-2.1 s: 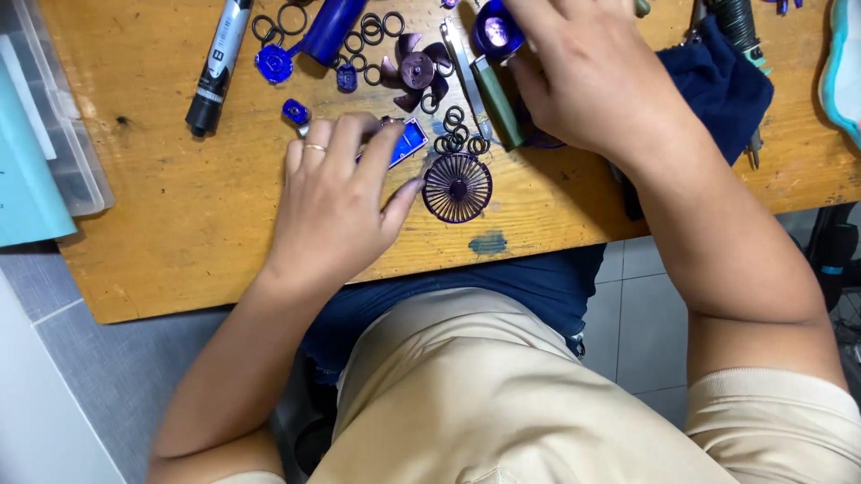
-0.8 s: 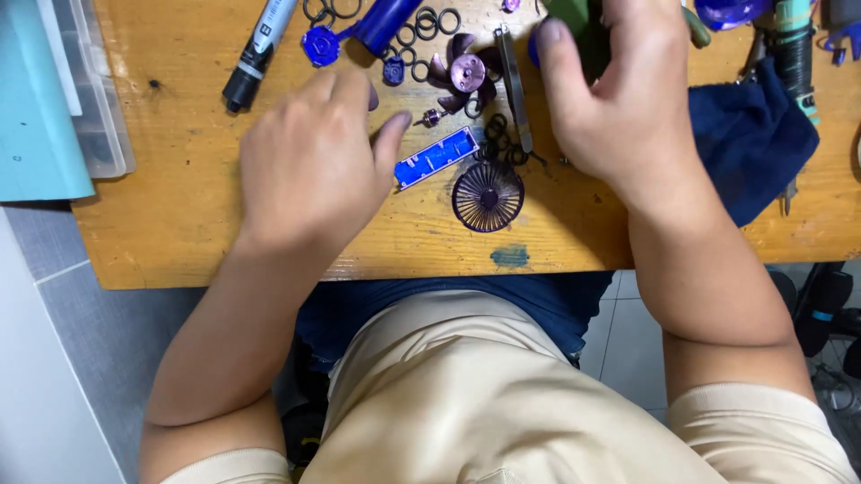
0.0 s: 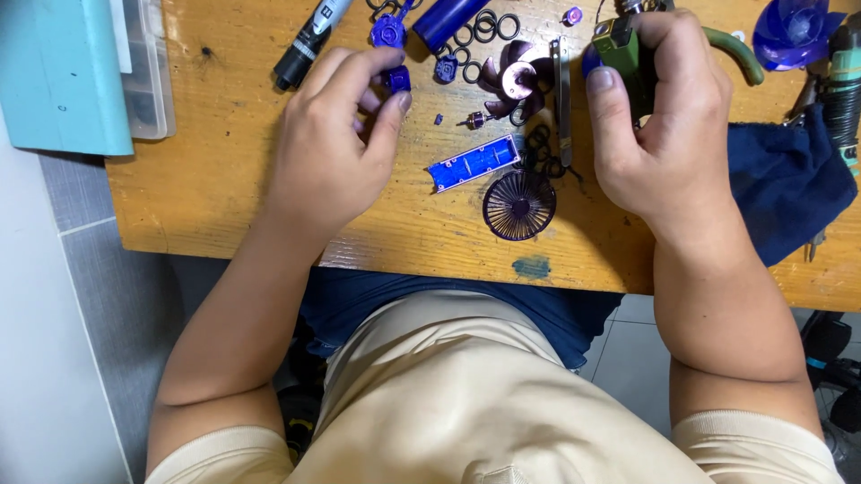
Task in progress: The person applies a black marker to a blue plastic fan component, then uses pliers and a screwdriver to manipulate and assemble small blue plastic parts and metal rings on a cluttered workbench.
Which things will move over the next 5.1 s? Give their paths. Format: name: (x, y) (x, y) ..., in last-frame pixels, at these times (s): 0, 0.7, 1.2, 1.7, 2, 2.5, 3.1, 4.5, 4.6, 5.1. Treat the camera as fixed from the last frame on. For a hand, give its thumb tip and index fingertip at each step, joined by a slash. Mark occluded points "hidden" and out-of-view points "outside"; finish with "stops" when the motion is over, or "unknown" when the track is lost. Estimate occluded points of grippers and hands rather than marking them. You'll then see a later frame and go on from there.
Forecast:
green lighter: (622, 56) (719, 81) (712, 70) (634, 99) (583, 120) (707, 63) (702, 66) (731, 15) (778, 12) (725, 43)
small blue cube-shaped part: (396, 81) (611, 47) (594, 71) (579, 41) (567, 49) (566, 54) (567, 21) (556, 3) (555, 5) (593, 54)
small dark band ring: (466, 100) (582, 76) (578, 81) (584, 81) (587, 81) (593, 81) (587, 87) (526, 77) (525, 77) (534, 136)
left hand: (398, 97)/(398, 59) (569, 93)/(578, 33) (570, 123)/(576, 51) (545, 87)/(555, 21) (549, 89)/(557, 35) (542, 89)/(557, 45) (548, 84)/(560, 25) (535, 77)/(534, 10) (534, 79)/(532, 13) (543, 127)/(570, 65)
right hand: (608, 69)/(626, 51) (599, 87)/(656, 97) (601, 84)/(646, 95) (575, 99)/(598, 76) (547, 134)/(581, 118) (613, 84)/(619, 37) (599, 88)/(609, 58) (675, 50)/(648, 16) outside/(677, 6) (756, 17)/(642, 24)

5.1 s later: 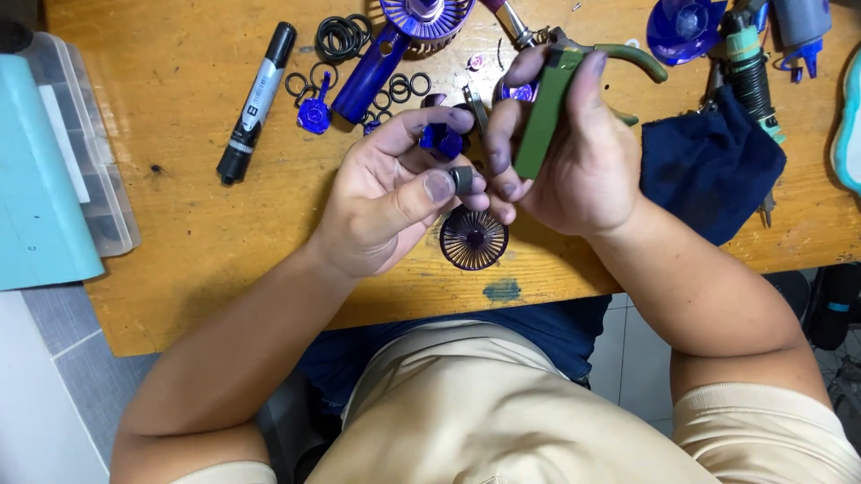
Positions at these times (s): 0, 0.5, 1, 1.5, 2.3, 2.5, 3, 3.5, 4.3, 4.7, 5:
green lighter: (546, 110) (554, 111) (600, 90) (606, 47) (590, 61) stops
small blue cube-shaped part: (440, 141) (443, 155) (446, 163) (440, 143) (407, 116) (386, 121) (471, 224) (418, 145) (431, 143) (437, 147) (439, 145)
small dark band ring: (460, 179) (462, 198) (467, 205) (470, 174) (443, 135) (426, 148) (496, 241) (453, 160) (465, 161) (470, 171) (480, 163)
left hand: (447, 185)/(463, 122) (448, 205)/(467, 139) (456, 211)/(469, 148) (461, 183)/(457, 122) (436, 151)/(422, 91) (423, 157)/(402, 94) (491, 260)/(491, 198) (446, 177)/(431, 117) (458, 180)/(444, 118) (459, 181)/(454, 123) (469, 185)/(452, 123)
right hand: (598, 60)/(511, 78) (612, 68)/(523, 73) (652, 39)/(562, 84) (587, 29)/outside (504, 128)/(519, 95) (428, 227)/(454, 235) (437, 266)/(453, 256) (440, 235)/(446, 200) (467, 193)/(500, 126) (474, 186)/(470, 148) (521, 133)/(509, 102)

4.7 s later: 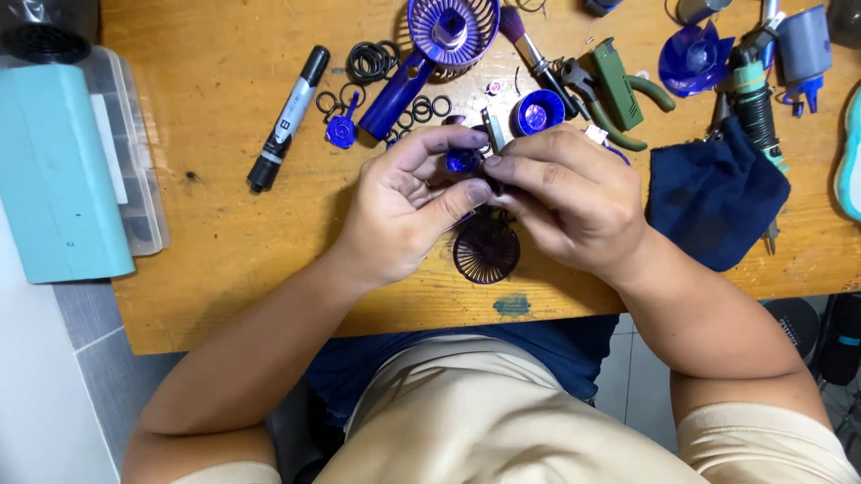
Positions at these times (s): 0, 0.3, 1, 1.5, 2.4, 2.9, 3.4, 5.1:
small blue cube-shaped part: (461, 160) (463, 159) (481, 170) (483, 171) (482, 180) (475, 170) (474, 170) (415, 104)
small dark band ring: (492, 183) (501, 176) (523, 160) (501, 169) (490, 164) (483, 161) hidden hidden
left hand: (481, 193)/(478, 139) (489, 197)/(476, 139) (489, 190)/(478, 142) (478, 179)/(480, 143) (443, 176)/(468, 165) (459, 172)/(484, 164) (458, 168)/(486, 161) (386, 102)/(435, 96)
right hand: (496, 197)/(493, 162) (542, 149)/(532, 121) (527, 159)/(528, 152) (508, 169)/(509, 157) (505, 170)/(507, 163) (503, 186)/(504, 158) (496, 196)/(488, 165) unknown

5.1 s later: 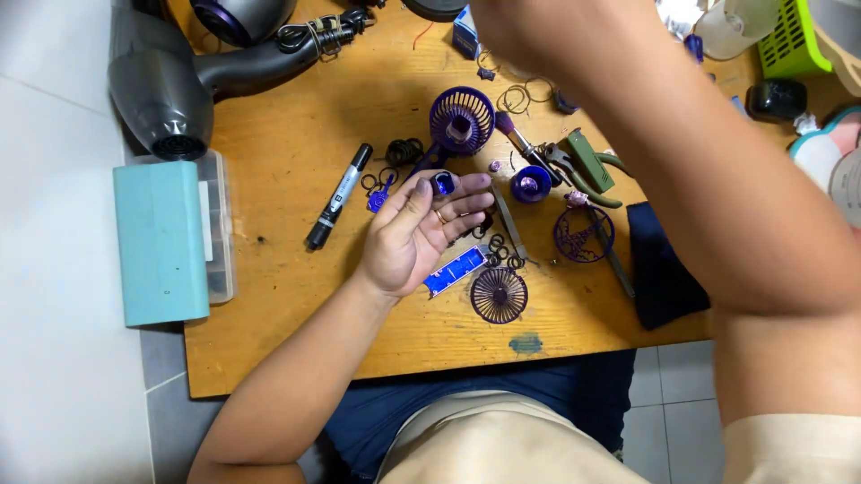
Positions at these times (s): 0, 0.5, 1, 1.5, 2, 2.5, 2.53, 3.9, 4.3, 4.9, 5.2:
small blue cube-shaped part: (443, 183) (447, 185) (450, 182) (480, 201) (489, 211) (491, 214) (490, 213) (456, 187) (455, 184) (451, 176) (455, 186)
metal tweezers: (509, 222) (509, 222) (509, 222) (509, 222) (509, 222) (509, 222) (509, 222) (509, 222) (497, 202) (498, 183) (500, 182)
left hand: (422, 182)/(457, 177) (425, 185)/(460, 183) (434, 193)/(452, 170) (474, 225)/(479, 190) (483, 235)/(486, 201) (486, 235)/(486, 201) (486, 234)/(486, 200) (444, 193)/(460, 176) (449, 197)/(463, 166) (458, 196)/(447, 164) (465, 197)/(454, 166)

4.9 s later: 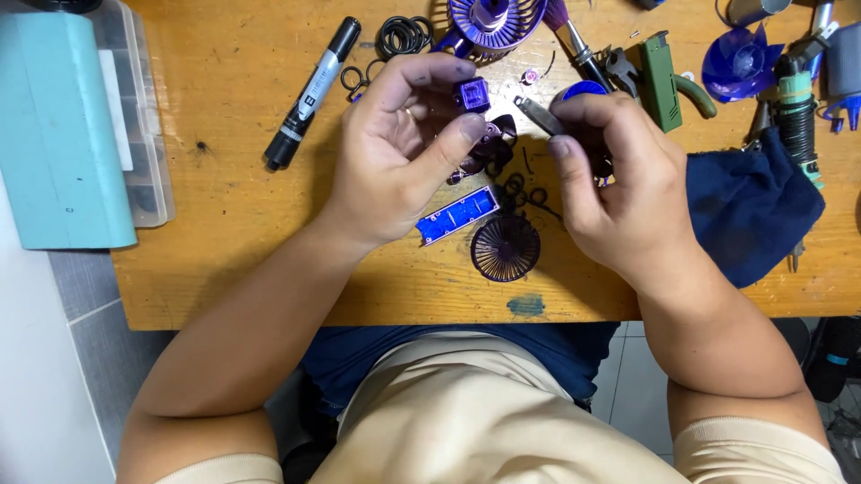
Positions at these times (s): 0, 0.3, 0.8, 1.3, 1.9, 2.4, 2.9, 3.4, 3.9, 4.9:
green lighter: (661, 82) (661, 82) (661, 82) (661, 82) (661, 82) (661, 82) (661, 82) (645, 66) (684, 39) (684, 39)
small blue cube-shaped part: (472, 94) (475, 112) (475, 114) (485, 122) (487, 123) (475, 107) (466, 127) (469, 117) stops
metal tweezers: (543, 118) (546, 116) (558, 115) (528, 127) (523, 137) (557, 109) (559, 183) stops
left hand: (477, 127)/(468, 75) (487, 129)/(479, 79) (487, 130)/(483, 80) (490, 136)/(493, 93) (492, 146)/(494, 101) (481, 136)/(478, 85) (476, 138)/(478, 103) (481, 133)/(485, 101) (473, 125)/(477, 96) (467, 125)/(478, 104)
right hand: (564, 136)/(564, 115) (561, 133)/(553, 115) (562, 127)/(560, 108) (540, 142)/(547, 112) (534, 143)/(534, 126) (564, 120)/(566, 101) (607, 167)/(616, 138) (655, 94)/(686, 74) (633, 118)/(667, 76) (693, 110)/(682, 97)

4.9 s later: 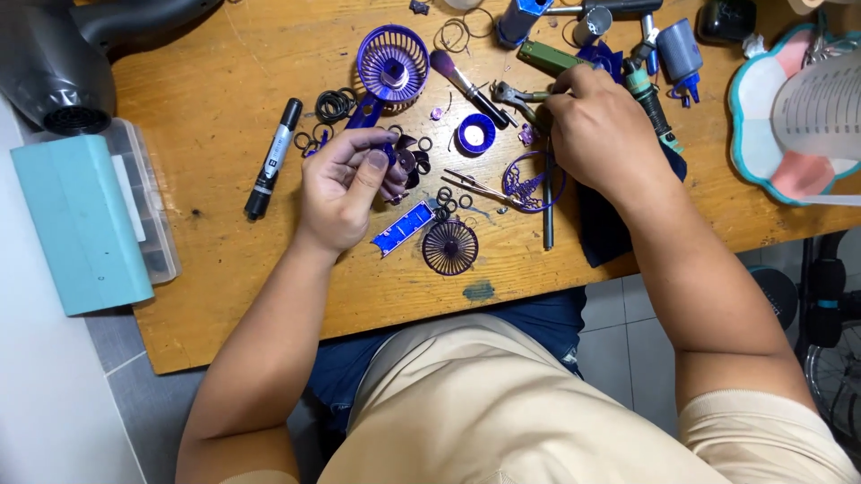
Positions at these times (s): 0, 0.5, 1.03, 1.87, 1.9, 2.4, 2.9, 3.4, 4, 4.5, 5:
small blue cube-shaped part: (385, 155) (397, 166) (402, 194) (437, 257) (438, 258) (440, 249) hidden hidden (563, 170) (361, 131) (391, 152)
navy blue cloth: (616, 208) (639, 168) (624, 189) (612, 190) (612, 190) (610, 175) (590, 135) (573, 142) (608, 157) stops
yellow-handled long-nose pliers: hidden hidden hidden (649, 114) (649, 114) (649, 114) (646, 169) (665, 179) (687, 193) (476, 125) (441, 138)
left hand: (385, 159)/(394, 142) (397, 176)/(400, 151) (409, 201)/(404, 176) (439, 264)/(441, 244) (440, 265)/(443, 244) (444, 257)/(445, 237) (634, 185)/(635, 177) (614, 183)/(625, 170) (565, 182)/(571, 163) (351, 142)/(362, 121) (376, 150)/(396, 126)
right hand: (563, 115)/(557, 107) (576, 204)/(579, 186) (652, 195)/(668, 176) (669, 187)/(690, 183) (649, 195)/(674, 191) (642, 200)/(635, 182) (643, 189)/(654, 175) (673, 203)/(671, 195) (708, 227)/(653, 214) (490, 171)/(494, 150) (458, 180)/(466, 155)

